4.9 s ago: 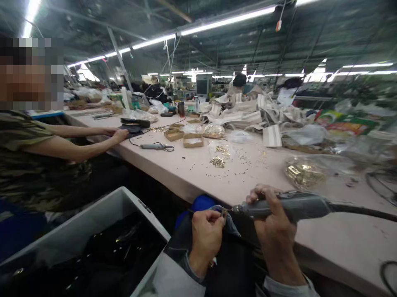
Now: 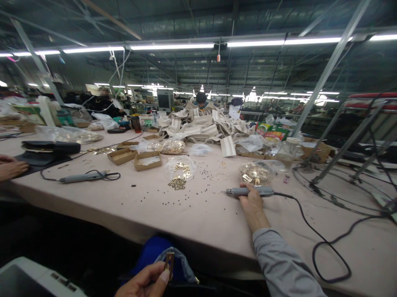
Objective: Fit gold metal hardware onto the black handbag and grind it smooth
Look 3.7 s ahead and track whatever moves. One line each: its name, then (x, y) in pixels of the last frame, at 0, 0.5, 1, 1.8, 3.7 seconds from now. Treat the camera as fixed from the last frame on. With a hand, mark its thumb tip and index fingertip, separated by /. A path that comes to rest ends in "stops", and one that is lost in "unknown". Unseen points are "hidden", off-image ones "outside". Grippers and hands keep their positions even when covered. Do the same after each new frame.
grey electric rotary tool: (250, 191) (251, 192) (258, 195) (238, 249) hidden
gold metal clasp plate: hidden hidden (169, 265) (180, 263) hidden
right hand: (248, 182)/(249, 184) (249, 182)/(251, 185) (252, 182)/(255, 183) (213, 232)/(222, 233) unknown

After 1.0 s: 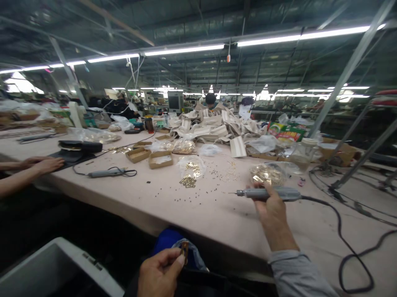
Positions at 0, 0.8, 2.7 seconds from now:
grey electric rotary tool: (270, 194) (250, 240) hidden
black handbag: (189, 282) outside outside
gold metal clasp plate: (184, 251) (194, 251) hidden
left hand: (190, 249)/(188, 253) (190, 260)/(194, 254) (195, 255)/(191, 276)
right hand: (265, 181)/(268, 182) (226, 223)/(234, 225) unknown

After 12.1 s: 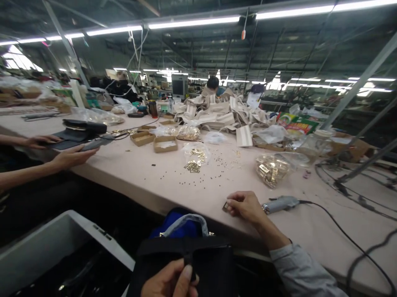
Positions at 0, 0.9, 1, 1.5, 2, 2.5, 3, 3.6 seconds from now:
black handbag: hidden hidden (186, 266) (185, 283) (182, 291) (183, 291) (186, 294) (188, 290)
gold metal clasp plate: (226, 206) (224, 205) (225, 205) (200, 250) (193, 260) (193, 263) (196, 269) (193, 277)
right hand: (224, 200)/(227, 201) (225, 204)/(222, 202) (225, 203)/(223, 200) (204, 240)/(203, 238) (191, 251)/(192, 256) (193, 253)/(192, 254) (195, 258)/(195, 254) (204, 276)/(191, 260)

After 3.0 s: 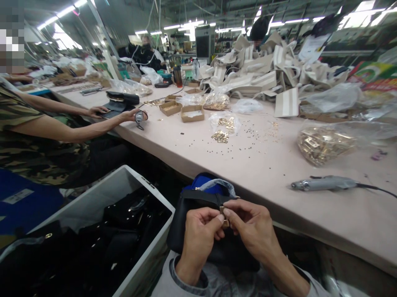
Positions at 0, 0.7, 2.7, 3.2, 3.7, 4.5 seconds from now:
gold metal clasp plate: (225, 219) (222, 223) (214, 200) (214, 199) (213, 201) hidden
left hand: (225, 214)/(226, 222) (225, 208)/(221, 215) (215, 201)/(216, 206) (214, 200)/(217, 208) (213, 201)/(216, 211) (214, 204)/(217, 214)
right hand: (224, 210)/(223, 208) (232, 225)/(221, 211) (216, 196)/(216, 204) (217, 200)/(215, 207) (215, 199)/(216, 209) (214, 196)/(219, 212)

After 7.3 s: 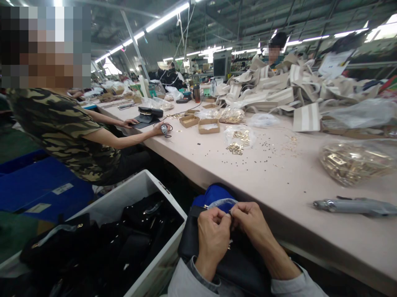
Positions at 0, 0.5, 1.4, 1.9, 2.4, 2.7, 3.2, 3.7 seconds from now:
left hand: (227, 217)/(231, 224) (230, 223)/(233, 220) (225, 222)/(227, 217) (225, 224)/(228, 217) (226, 222)/(228, 219) (225, 223)/(227, 220) (223, 212)/(225, 217) (225, 212)/(227, 221)
right hand: (232, 212)/(233, 222) (232, 211)/(235, 222) (232, 224)/(231, 220) (228, 223)/(230, 222) (226, 216)/(230, 222) (229, 214)/(227, 218) stops

